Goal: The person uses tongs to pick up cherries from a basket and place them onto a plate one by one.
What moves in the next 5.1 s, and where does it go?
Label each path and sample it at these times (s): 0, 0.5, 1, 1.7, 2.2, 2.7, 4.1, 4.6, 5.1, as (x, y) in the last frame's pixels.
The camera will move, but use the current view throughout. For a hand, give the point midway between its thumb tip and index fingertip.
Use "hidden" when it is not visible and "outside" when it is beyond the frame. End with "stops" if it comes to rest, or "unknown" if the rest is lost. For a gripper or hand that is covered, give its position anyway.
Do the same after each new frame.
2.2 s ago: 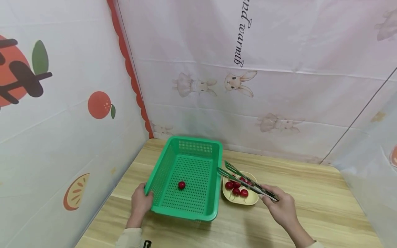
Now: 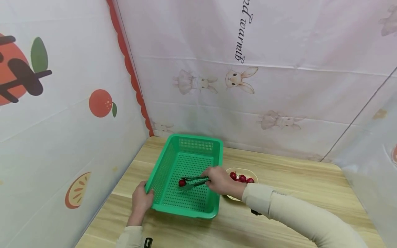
metal tongs: (197, 181) (195, 182) (199, 178) (214, 181) (228, 181) (246, 186) (268, 194) (274, 190) (281, 184)
red cherry: (182, 183) (185, 184) (187, 180) (195, 179) (205, 176) (219, 175) (245, 185) stops
right hand: (201, 179) (200, 178) (204, 175) (221, 181) (238, 185) (255, 194) (280, 206) (283, 203) (286, 195)

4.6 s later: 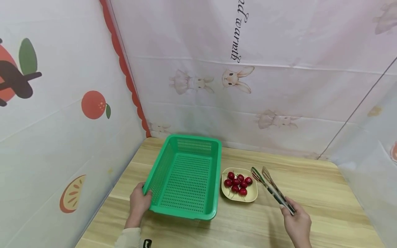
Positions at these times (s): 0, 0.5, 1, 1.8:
metal tongs: (272, 189) (278, 182) (280, 183) (274, 187)
right hand: (281, 201) (284, 193) (285, 194) (276, 204)

